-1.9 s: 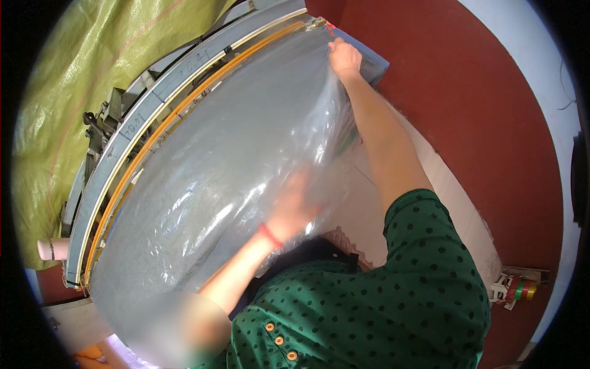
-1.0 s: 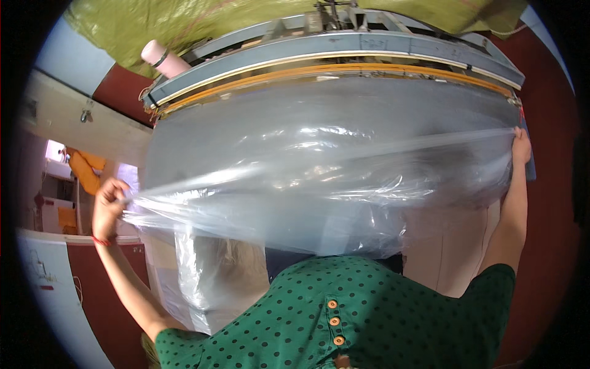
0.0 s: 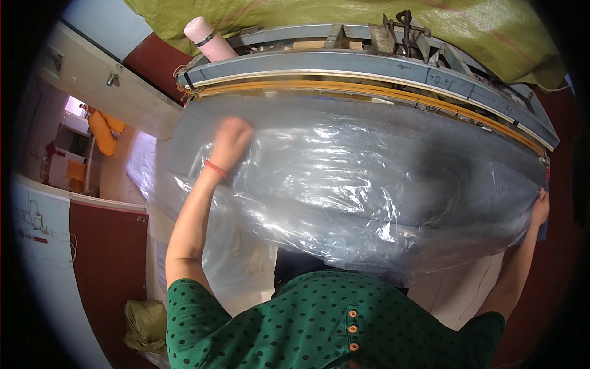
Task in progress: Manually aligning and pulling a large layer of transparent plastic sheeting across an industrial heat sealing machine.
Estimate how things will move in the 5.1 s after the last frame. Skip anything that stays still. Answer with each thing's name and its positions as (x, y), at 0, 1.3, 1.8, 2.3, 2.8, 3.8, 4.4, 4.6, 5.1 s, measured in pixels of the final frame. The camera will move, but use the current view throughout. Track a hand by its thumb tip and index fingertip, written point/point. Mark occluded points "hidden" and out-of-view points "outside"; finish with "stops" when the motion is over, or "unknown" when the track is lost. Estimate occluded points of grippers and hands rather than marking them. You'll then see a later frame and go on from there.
transparent plastic sheeting: (341, 194) (387, 191) (393, 174) (394, 171) (361, 196) (344, 239) (338, 194) (367, 187) (410, 199)
left hand: (252, 134)/(248, 127) (244, 93)/(251, 97) (226, 86)/(226, 90) (218, 89)/(224, 88) (234, 129)/(237, 129) (179, 192)/(188, 188) (196, 127)/(181, 116) (194, 118)/(188, 116) (442, 275)/(456, 264)
right hand: (543, 189)/(543, 193) (562, 201)/(559, 192) (528, 139)/(527, 143) (537, 147)/(535, 148) (566, 193)/(571, 191) (569, 242)/(567, 240) (545, 210)/(545, 214) (547, 215)/(547, 219) (545, 214)/(545, 214)

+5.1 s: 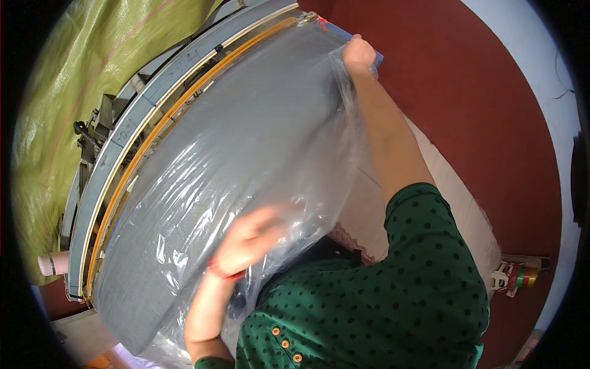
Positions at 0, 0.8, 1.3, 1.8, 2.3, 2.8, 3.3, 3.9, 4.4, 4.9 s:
transparent plastic sheeting: (244, 189) (198, 275) (205, 273) (218, 233) (204, 264) (195, 271) (196, 253) (200, 244) (197, 216) (187, 210)
left hand: (285, 235)/(292, 207) (153, 362)/(160, 337) outside (123, 342)/(110, 331) (136, 317)/(116, 308) (117, 349)/(114, 346) (129, 299)/(110, 291) (114, 262)/(109, 263) (94, 286)/(98, 287) (92, 289)/(98, 291)
right hand: (354, 43)/(356, 43) (348, 39)/(353, 35) (351, 39)/(358, 39) (348, 39)/(355, 39) (351, 37)/(358, 37) (349, 37)/(356, 37) (350, 37)/(357, 37) (364, 34)/(364, 36) (293, 27)/(295, 30) (281, 22)/(284, 24)

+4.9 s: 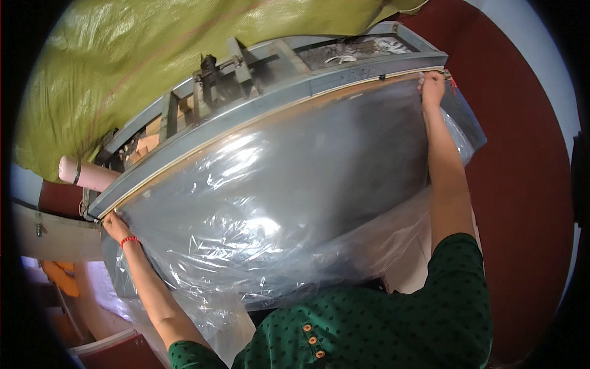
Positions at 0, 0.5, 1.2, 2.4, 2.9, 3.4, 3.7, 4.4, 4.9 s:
transparent plastic sheeting: (281, 198) (262, 222) (240, 278) (305, 231) (321, 211) (346, 222) (314, 238) (290, 233) (298, 228)
left hand: (110, 210)/(116, 215) (114, 217)/(115, 215) (178, 328)/(179, 325) (103, 237)/(99, 237) (422, 248)/(416, 218) (192, 240)/(203, 214) (255, 350)/(286, 262) (276, 311)/(276, 308) (311, 241)/(299, 203)
right hand: (426, 72)/(426, 74) (426, 62)/(430, 61) (260, 153)/(263, 150) (472, 119)/(473, 121) (466, 116)/(467, 118) stops

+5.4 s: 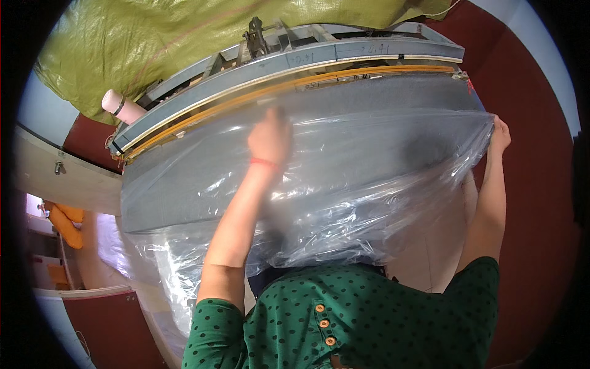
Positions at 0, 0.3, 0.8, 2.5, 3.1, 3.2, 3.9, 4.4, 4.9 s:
transparent plastic sheeting: (309, 189) (311, 183) (301, 165) (246, 232) (243, 217) (224, 211) (265, 194) (339, 187) (351, 183)
left hand: (290, 123)/(279, 114) (251, 112)/(252, 114) (177, 126)/(179, 131) (201, 176)/(190, 189) (105, 247)/(102, 241) (68, 219)/(60, 222) (139, 177)/(131, 174) (284, 152)/(293, 150) (420, 263)/(427, 264)
right hand: (496, 117)/(495, 118) (503, 109)/(501, 108) (404, 65)/(406, 72) (211, 179)/(206, 178) (456, 93)/(456, 91) (478, 102)/(477, 104) (487, 114)/(491, 114) (478, 111)/(481, 117) (469, 105)/(471, 110)

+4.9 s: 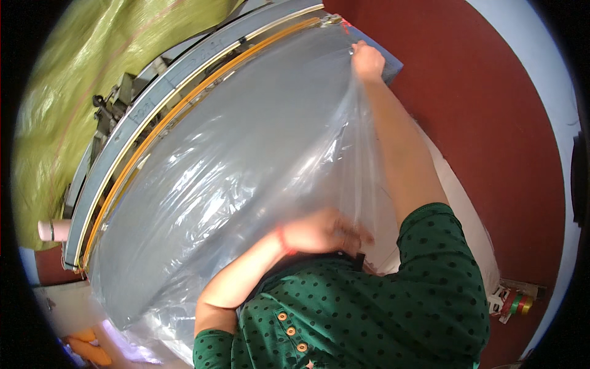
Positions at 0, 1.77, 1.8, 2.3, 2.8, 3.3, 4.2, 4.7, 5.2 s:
transparent plastic sheeting: (254, 194) (205, 238) (205, 238) (207, 224) (211, 199) (203, 191) (175, 260) (195, 234) (223, 227)
left hand: (358, 245)/(370, 241) (131, 254)/(126, 257) (129, 252)/(125, 255) (120, 218)/(117, 220) (93, 238)/(99, 240) (88, 240)/(95, 243) (105, 316)/(103, 314) (146, 299)/(136, 287) (222, 293)/(222, 290)
right hand: (355, 45)/(361, 50) (384, 49)/(389, 51) (384, 49)/(389, 51) (415, 51)/(408, 54) (329, 27)/(331, 29) (318, 21)/(320, 24) (167, 149)/(176, 145) (325, 69)/(332, 71) (336, 58)/(345, 60)

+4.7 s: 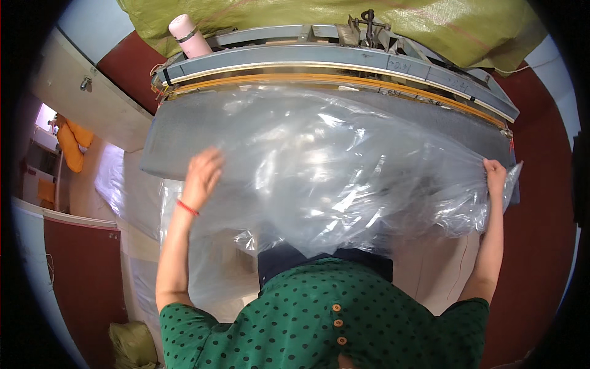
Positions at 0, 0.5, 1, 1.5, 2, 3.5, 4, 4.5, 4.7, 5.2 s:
transparent plastic sheeting: (332, 175) (347, 191) (331, 194) (334, 192) (337, 190) (354, 159) (346, 181) (327, 202) (330, 193) (343, 195)
left hand: (215, 175)/(221, 158) (294, 234)/(293, 232) (143, 148)/(146, 148) (251, 188)/(251, 155) (244, 133)/(239, 131) (214, 89)/(211, 94) (252, 117)/(260, 116) (315, 196)/(306, 172) (300, 192)/(289, 166) (193, 225)/(193, 221)
right hand: (485, 160)/(486, 165) (495, 159)/(496, 165) (492, 160)/(494, 164) (497, 167)/(499, 172) (497, 167)/(500, 173) (482, 118)/(484, 120) (490, 133)/(490, 129) (293, 115)/(292, 120) (334, 80)/(331, 90) (517, 106)/(510, 102)

